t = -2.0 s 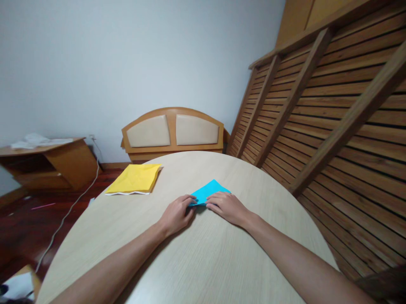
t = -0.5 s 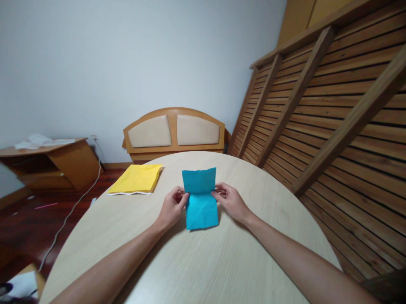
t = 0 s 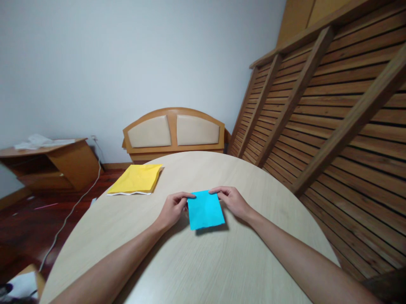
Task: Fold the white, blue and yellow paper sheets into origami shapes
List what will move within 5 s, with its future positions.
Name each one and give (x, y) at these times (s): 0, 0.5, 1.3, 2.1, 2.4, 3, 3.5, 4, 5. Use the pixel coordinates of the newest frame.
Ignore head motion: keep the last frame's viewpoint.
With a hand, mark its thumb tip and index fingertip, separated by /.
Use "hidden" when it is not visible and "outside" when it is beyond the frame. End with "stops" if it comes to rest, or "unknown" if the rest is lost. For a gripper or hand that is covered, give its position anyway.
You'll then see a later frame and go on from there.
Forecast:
blue paper sheet: (206, 209) (205, 216) (208, 222) (207, 208) (207, 205) (204, 202) (204, 200) (209, 210) (198, 214)
left hand: (189, 197)/(195, 198) (196, 198)/(196, 197) (200, 204)/(199, 209) (197, 198)/(194, 201) (195, 196)/(192, 201) (196, 197)/(193, 199) (196, 198)/(193, 200) (201, 206)/(198, 209) (195, 195)/(193, 200)
right hand: (215, 193)/(208, 194) (207, 199)/(204, 196) (204, 201)/(203, 194) (207, 196)/(207, 196) (209, 192)/(209, 193) (208, 197)/(211, 200) (212, 193)/(212, 194) (211, 194)/(210, 196) (206, 200)/(207, 204)

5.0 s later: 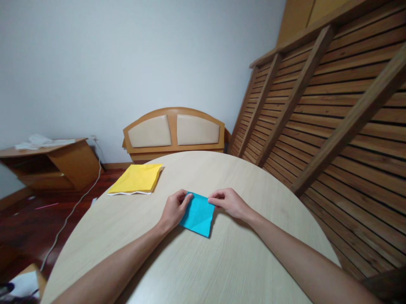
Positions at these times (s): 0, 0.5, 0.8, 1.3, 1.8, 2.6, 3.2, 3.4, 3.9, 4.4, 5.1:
blue paper sheet: (197, 214) (206, 204) (207, 206) (210, 208) (208, 209) (208, 211) (206, 189) (207, 193) (207, 202) (209, 205) (206, 188)
left hand: (194, 195)/(193, 200) (196, 200)/(194, 196) (194, 201)/(192, 197) (206, 222)/(206, 212) (208, 231)/(203, 214) (199, 207)/(197, 211) (186, 190)/(186, 196) (185, 188)/(185, 194) (189, 192)/(185, 189) (192, 193)/(188, 187) (188, 191)/(187, 193)
right hand: (206, 200)/(207, 204) (213, 192)/(215, 196) (214, 197)/(215, 199) (216, 196)/(215, 199) (216, 197)/(210, 199) (213, 201)/(211, 200) (219, 188)/(218, 184) (219, 188)/(219, 182) (217, 197)/(216, 191) (217, 198)/(214, 191) (225, 186)/(222, 185)

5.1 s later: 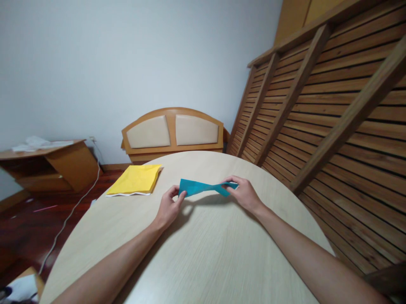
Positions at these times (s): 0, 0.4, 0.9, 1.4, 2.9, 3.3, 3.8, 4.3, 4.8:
blue paper sheet: (205, 187) (208, 198) (207, 198) (205, 199) (202, 206) (201, 206) (200, 206) (202, 207) (206, 208)
left hand: (187, 191)/(186, 193) (192, 202)/(193, 202) (190, 204)/(193, 195) (198, 208)/(200, 205) (202, 219)/(197, 197) (200, 211)/(192, 194) (186, 201)/(182, 189) (198, 215)/(200, 200) (199, 218)/(201, 202)
right hand: (224, 186)/(221, 185) (230, 195)/(219, 195) (213, 218)/(202, 206) (209, 222)/(201, 208) (208, 233)/(198, 212) (209, 232)/(197, 213) (208, 233)/(198, 212) (210, 226)/(201, 208) (217, 227)/(208, 205)

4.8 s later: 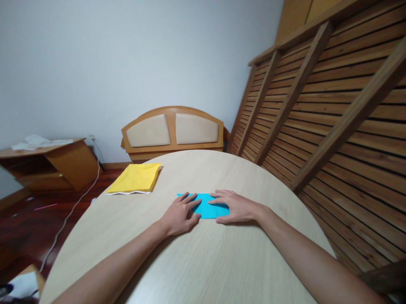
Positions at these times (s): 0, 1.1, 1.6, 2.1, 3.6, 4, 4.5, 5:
right hand: (217, 225)/(208, 203) (218, 222)/(210, 204) (221, 217)/(211, 205) (220, 212)/(213, 207) (219, 198)/(221, 184) (206, 212)/(208, 189) (207, 217)/(211, 188) (226, 194)/(225, 179)

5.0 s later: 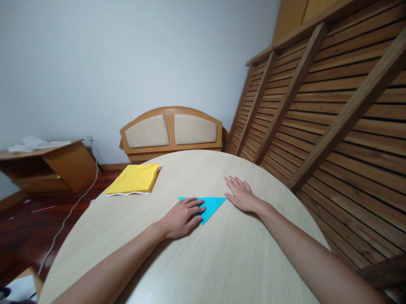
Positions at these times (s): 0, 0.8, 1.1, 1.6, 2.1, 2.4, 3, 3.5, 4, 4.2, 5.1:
blue paper sheet: (209, 207) (206, 211) (202, 201) stops
left hand: (201, 219)/(207, 211) (197, 215)/(204, 214) (204, 219)/(203, 210) (200, 213)/(203, 209) (198, 210)/(202, 209) (197, 209)/(201, 210) (196, 208)/(199, 209) (196, 208)/(199, 210) (196, 207)/(199, 208) (195, 208)/(198, 208) (196, 201)/(197, 192)
right hand: (226, 193)/(224, 179) (216, 217)/(208, 209) (215, 215)/(206, 212) (210, 208)/(204, 204) (209, 206)/(204, 205) (210, 206)/(204, 205) (208, 204)/(204, 204) (206, 207)/(207, 207) (205, 206)/(206, 207) (205, 206)/(205, 207) (208, 197)/(206, 198)

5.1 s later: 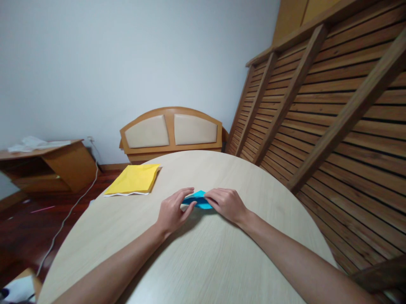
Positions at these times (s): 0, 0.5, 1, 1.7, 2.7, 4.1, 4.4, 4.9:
blue paper sheet: (199, 200) (203, 194) (203, 191) (207, 198) (208, 209) (200, 210) (208, 213) (204, 203)
left hand: (194, 202)/(195, 193) (188, 196)/(191, 188) (191, 197)/(193, 199) (193, 198)/(198, 205) (193, 200)/(193, 207) (192, 197)/(191, 202) (195, 206)/(189, 214) (193, 197)/(191, 204)
right hand: (206, 199)/(204, 199) (210, 192)/(208, 192) (210, 189)/(208, 190) (213, 191)/(210, 191) (211, 188)/(206, 185) (204, 200)/(203, 197) (207, 194)/(207, 195) (204, 200)/(205, 187)

